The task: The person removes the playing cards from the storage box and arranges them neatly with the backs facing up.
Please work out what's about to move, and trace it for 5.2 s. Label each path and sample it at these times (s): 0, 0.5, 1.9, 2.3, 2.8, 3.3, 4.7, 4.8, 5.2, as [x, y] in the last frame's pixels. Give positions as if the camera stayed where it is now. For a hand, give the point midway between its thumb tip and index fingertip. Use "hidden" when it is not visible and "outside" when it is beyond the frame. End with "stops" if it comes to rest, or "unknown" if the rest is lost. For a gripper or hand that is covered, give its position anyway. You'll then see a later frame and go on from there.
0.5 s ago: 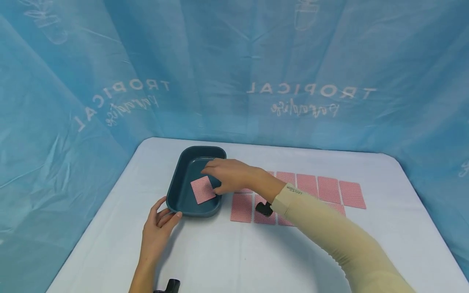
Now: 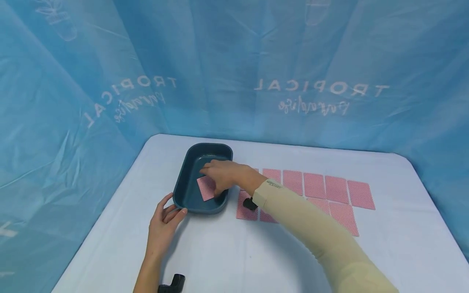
red-backed playing card: [207, 188] [206, 189] [205, 188] [206, 187] [207, 178] [215, 181] [261, 185] [262, 185] [270, 189]
right hand: [207, 185] [206, 188] [205, 189] [205, 186] [206, 179] [214, 181] [258, 186] [261, 186] [268, 190]

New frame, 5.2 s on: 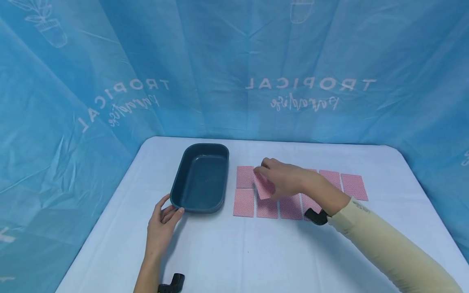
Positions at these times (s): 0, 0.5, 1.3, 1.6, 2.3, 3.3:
red-backed playing card: [264, 186] [276, 188] [299, 196] [305, 197] [319, 204] [345, 211]
right hand: [262, 186] [274, 189] [298, 197] [304, 198] [318, 204] [343, 212]

